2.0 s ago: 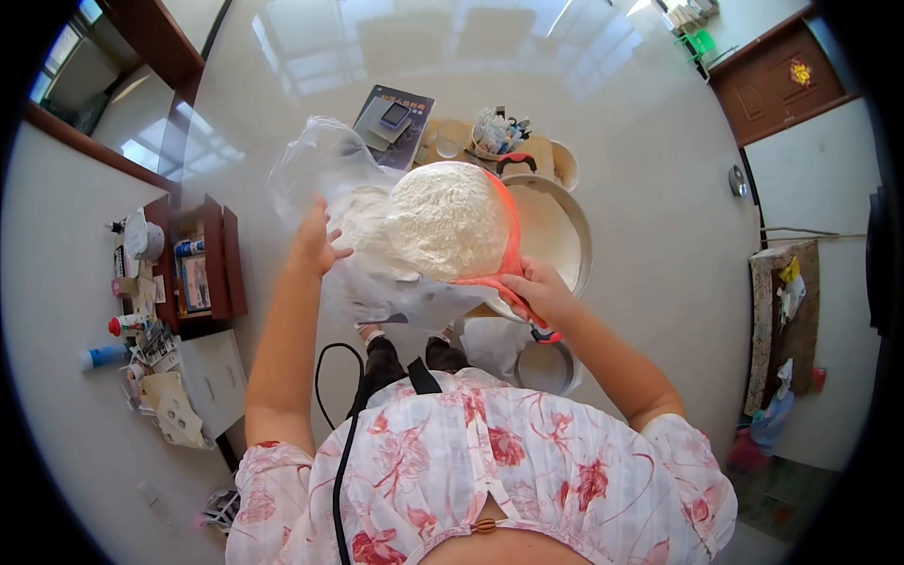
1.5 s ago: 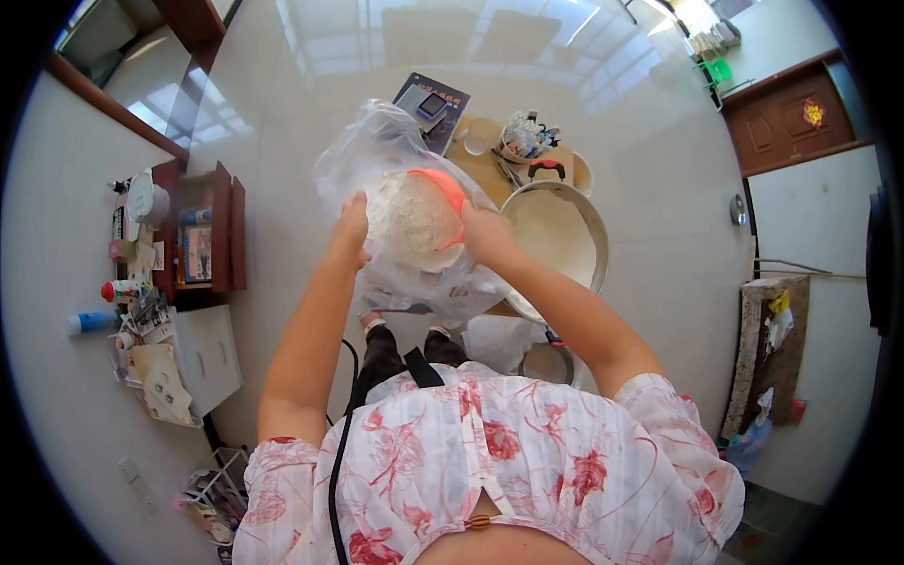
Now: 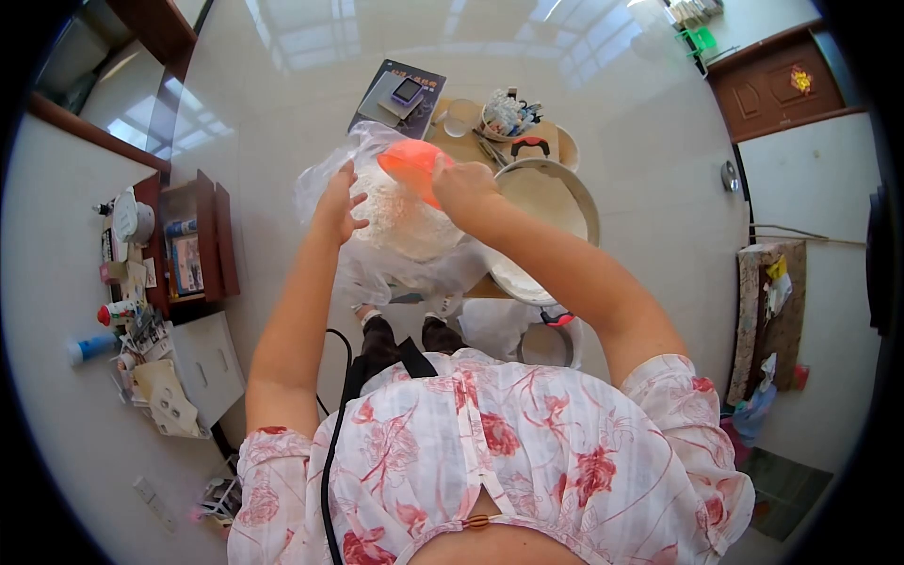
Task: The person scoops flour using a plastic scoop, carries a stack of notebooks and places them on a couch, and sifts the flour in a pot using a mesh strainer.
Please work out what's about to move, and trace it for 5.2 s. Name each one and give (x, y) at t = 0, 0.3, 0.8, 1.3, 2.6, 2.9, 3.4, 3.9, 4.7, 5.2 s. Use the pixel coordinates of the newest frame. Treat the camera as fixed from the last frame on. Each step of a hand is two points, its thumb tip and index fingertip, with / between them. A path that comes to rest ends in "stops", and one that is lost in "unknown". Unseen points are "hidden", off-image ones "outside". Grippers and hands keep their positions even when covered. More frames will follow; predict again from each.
orange plastic scoop: (414, 168) (418, 168) (484, 200) (581, 216) (535, 246) (543, 236) (580, 224) (498, 173) (433, 181) (454, 191)
clear plastic bag of flour: (395, 219) (399, 211) (409, 208) (445, 206) (522, 203) (522, 203) (446, 205) (413, 212) (398, 219) (405, 224)
left hand: (351, 160)/(344, 167) (351, 139)/(343, 145) (373, 158)/(368, 162) (419, 176)/(408, 183) (535, 172)/(524, 174) (473, 165)/(470, 170) (411, 193)/(408, 198) (356, 167)/(349, 167) (350, 142)/(345, 138) (352, 148)/(351, 146)
right hand: (452, 187)/(445, 158) (459, 190)/(448, 161) (539, 244)/(536, 217) (588, 254)/(602, 234) (560, 281)/(556, 259) (565, 279)/(558, 272) (596, 271)/(591, 264) (551, 219)/(545, 185) (483, 214)/(468, 185) (513, 229)/(500, 202)

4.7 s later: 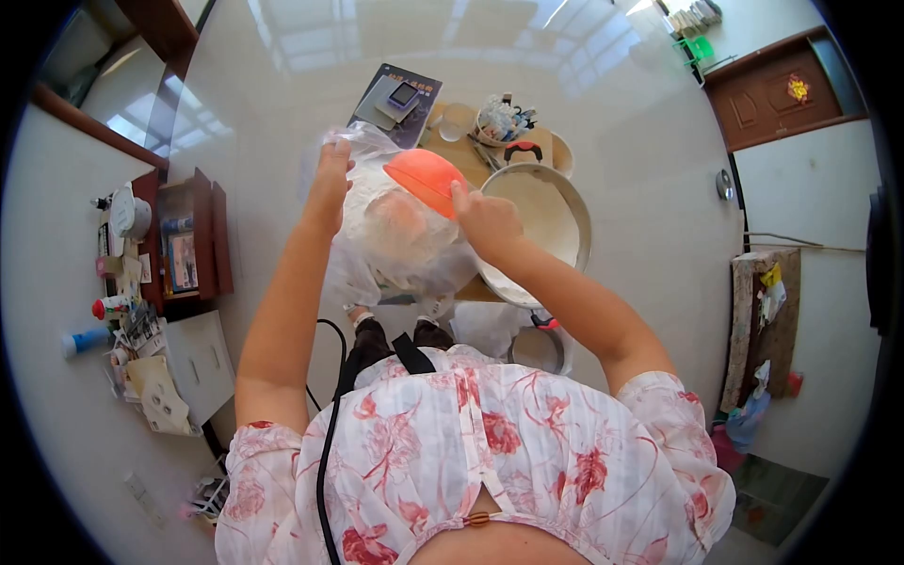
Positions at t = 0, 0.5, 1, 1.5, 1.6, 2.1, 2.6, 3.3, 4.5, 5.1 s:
orange plastic scoop: (425, 182) (445, 192) (578, 214) (576, 234) (571, 242) (556, 262) (535, 261) (563, 237) (525, 230) (542, 259)
left hand: (345, 142)/(340, 138) (347, 147)/(346, 146) (355, 172)/(346, 169) (486, 208)/(486, 198) (536, 236)/(533, 230) (498, 264)/(491, 264) (495, 268)/(486, 268) (495, 221)/(473, 206) (522, 232)/(507, 227) (492, 256)/(486, 258)
right hand: (473, 215)/(459, 186) (503, 230)/(490, 204) (612, 242)/(605, 223) (602, 253)/(601, 247) (598, 260)/(598, 255) (582, 282)/(580, 277) (556, 290)/(552, 277) (574, 271)/(570, 270) (546, 266)/(541, 255) (563, 293)/(557, 279)

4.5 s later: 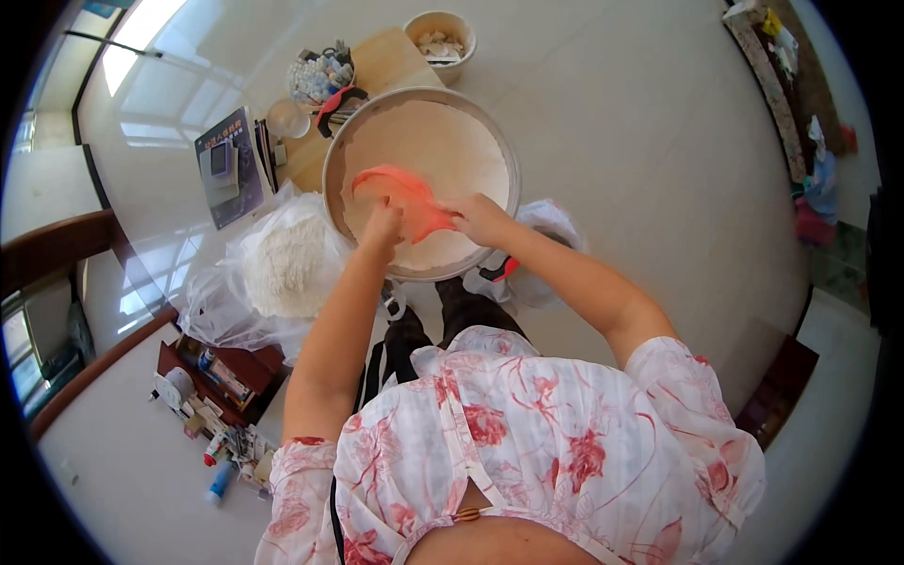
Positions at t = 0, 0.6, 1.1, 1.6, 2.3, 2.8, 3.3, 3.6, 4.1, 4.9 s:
orange plastic scoop: (397, 199) (437, 218) (442, 187) (450, 165) (308, 246) (272, 239) (274, 254) (275, 256) (278, 251) (286, 228)
clear plastic bag of flour: (285, 264) (285, 264) (285, 264) (285, 264) (292, 272) (304, 262) (306, 260) (295, 264) (285, 271) hidden
left hand: (398, 201)/(390, 196) (404, 230)/(405, 230) (411, 175)/(403, 165) (288, 207)/(305, 185) (217, 297)/(215, 282) (227, 301)/(221, 281) (214, 293)/(224, 288) (200, 300)/(215, 293) (192, 306)/(210, 297) unknown
right hand: (451, 220)/(439, 209) (490, 241)/(475, 226) (497, 227)/(485, 213) (504, 227)/(491, 206) (339, 300)/(318, 282) (293, 294)/(270, 282) (296, 303)/(274, 291) (298, 304)/(283, 293) (296, 293)/(283, 286) (318, 278)/(299, 259)

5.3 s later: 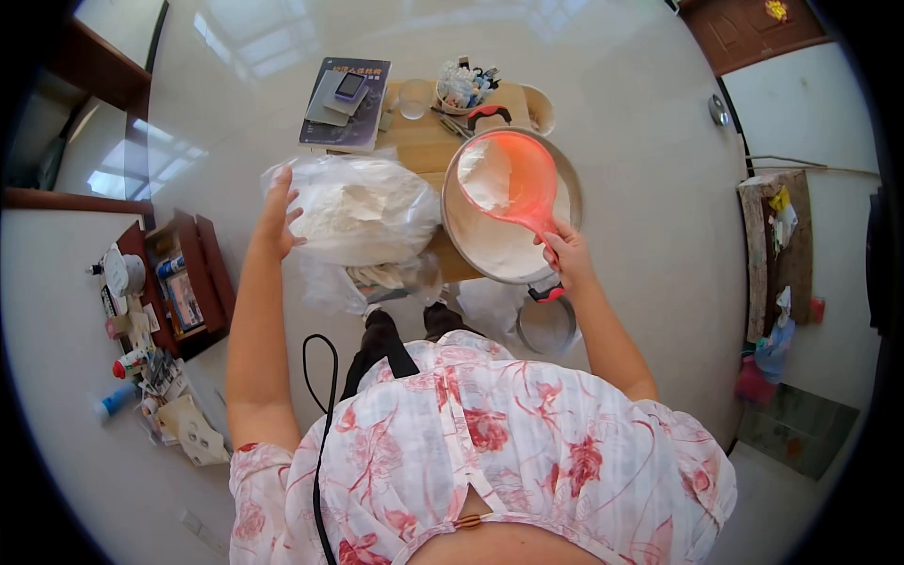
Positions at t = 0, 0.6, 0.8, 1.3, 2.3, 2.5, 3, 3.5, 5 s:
orange plastic scoop: (507, 175) (519, 209) stops
clear plastic bag of flour: hidden (359, 206) (351, 207) (335, 209) (328, 206) (342, 207) (339, 200) (339, 197) (376, 215)
right hand: (545, 235)/(539, 215) (533, 226)/(539, 207) (421, 210)/(414, 200) (421, 234)/(422, 233) (390, 265)/(387, 261) (380, 270)/(378, 266) (362, 284)/(365, 281) (381, 272)/(384, 269) (404, 179)/(400, 174)

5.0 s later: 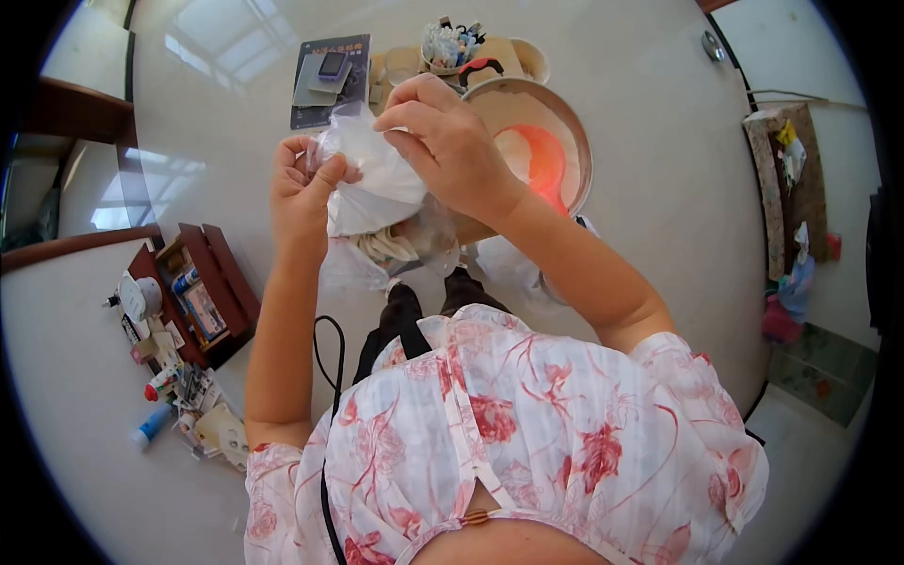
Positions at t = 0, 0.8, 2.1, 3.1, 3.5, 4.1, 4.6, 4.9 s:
clear plastic bag of flour: (370, 177) (360, 124) (204, 357) (322, 330) (321, 325) (323, 334) (327, 327) (320, 329)
plastic shopping bag with red and green print: (388, 249) (388, 249) (328, 212) (239, 345) (260, 363) (268, 371) (275, 367) (264, 368)
stack of notebooks with tan cover: hidden hidden hidden (339, 219) (339, 219) (369, 203) stops
left hand: (341, 156)/(326, 141) (211, 50)/(198, 54) (134, 416)/(132, 411) (266, 400)/(275, 388) (281, 401)/(282, 393) (279, 409)/(280, 403) (289, 407)/(286, 401) (297, 399)/(292, 391)
right hand: (394, 135)/(390, 131) (505, 206)/(501, 201) (355, 283)/(353, 233) (279, 394)/(260, 380) (304, 372)/(288, 351) (403, 227)/(420, 228) (407, 238)/(423, 237) (410, 240)/(423, 244)

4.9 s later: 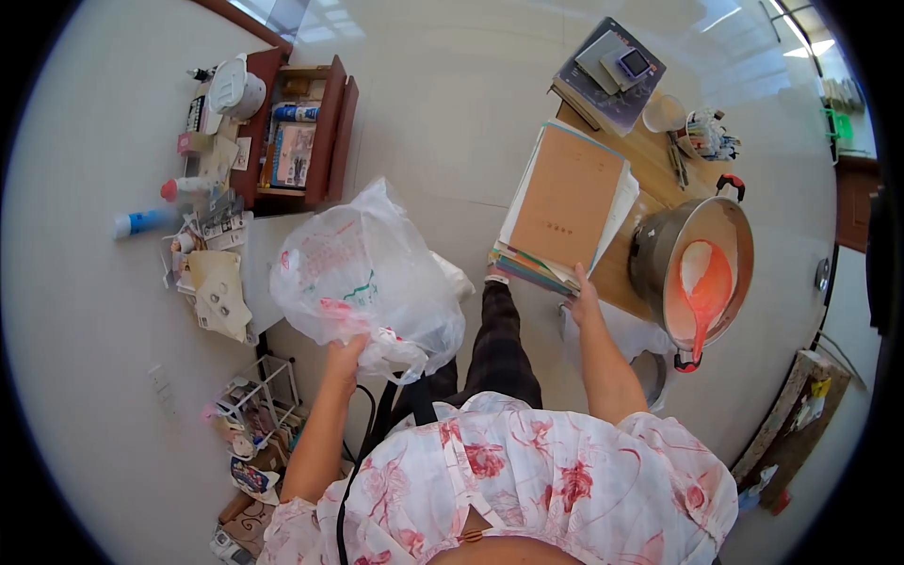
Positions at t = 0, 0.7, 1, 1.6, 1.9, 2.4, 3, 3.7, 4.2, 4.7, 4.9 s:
clear plastic bag of flour: (448, 282) (437, 290) (445, 289) (471, 268) (469, 261) (471, 259) (472, 253) hidden hidden hidden (186, 408)
plastic shopping bag with red and green print: (362, 282) (355, 292) (359, 292) (387, 272) (390, 264) (390, 256) (395, 252) (365, 257) (258, 305) (149, 365) (110, 377)
left hand: (365, 336)/(359, 321) (350, 342)/(342, 327) (352, 344)/(343, 328) (363, 322)/(359, 310) (367, 317)/(361, 303) (369, 305)/(364, 293) (372, 303)/(368, 291) (364, 313)/(350, 296) (284, 355)/(282, 327) (146, 384)/(162, 366) (110, 405)/(119, 381)
right hand: (580, 265)/(573, 273) (575, 264)/(566, 265) (579, 279)/(569, 271) (580, 259)/(570, 255) (597, 249)/(576, 244) (598, 233)/(587, 229) (591, 234)/(586, 226) (608, 246)/(619, 246) (380, 344)/(364, 326) (255, 353)/(241, 330) (190, 366)/(174, 348)

